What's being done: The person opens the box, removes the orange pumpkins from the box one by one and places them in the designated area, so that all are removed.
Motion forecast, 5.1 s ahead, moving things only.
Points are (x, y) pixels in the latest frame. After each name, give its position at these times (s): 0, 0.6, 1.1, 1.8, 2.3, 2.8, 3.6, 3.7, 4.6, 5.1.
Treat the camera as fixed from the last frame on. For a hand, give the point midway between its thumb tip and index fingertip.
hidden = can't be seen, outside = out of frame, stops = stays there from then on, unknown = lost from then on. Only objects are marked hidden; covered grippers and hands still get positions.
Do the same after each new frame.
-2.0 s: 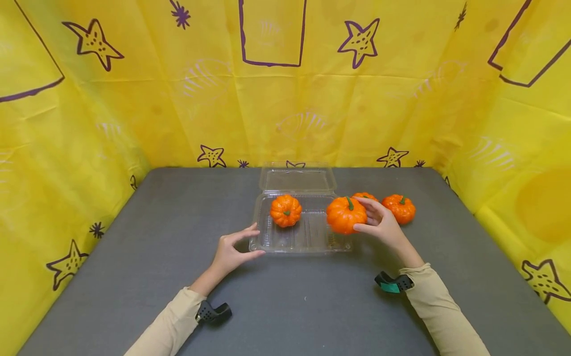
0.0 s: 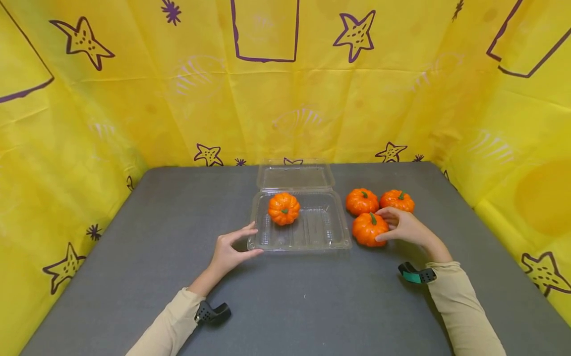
small orange pumpkin: (284, 209) (284, 209) (284, 209) (284, 209) (284, 209) (282, 211) (284, 193) (288, 190) (344, 198) (390, 210)
right hand: (375, 227) (378, 226) (365, 204) (312, 176) (286, 182) (277, 211) (288, 190) (292, 187) (353, 197) (402, 209)

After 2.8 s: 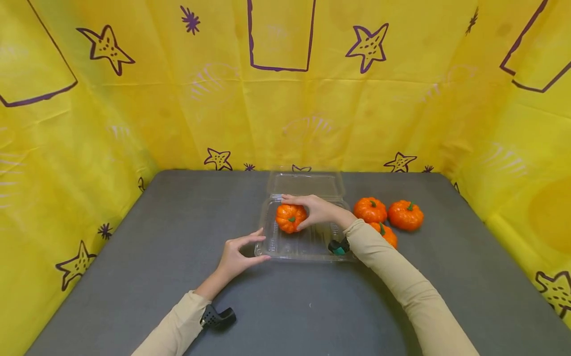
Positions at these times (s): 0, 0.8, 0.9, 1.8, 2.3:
small orange pumpkin: (291, 217) (294, 199) (298, 195) (354, 206) (399, 219)
right hand: (286, 216) (297, 195) (301, 193) (362, 205) (411, 219)

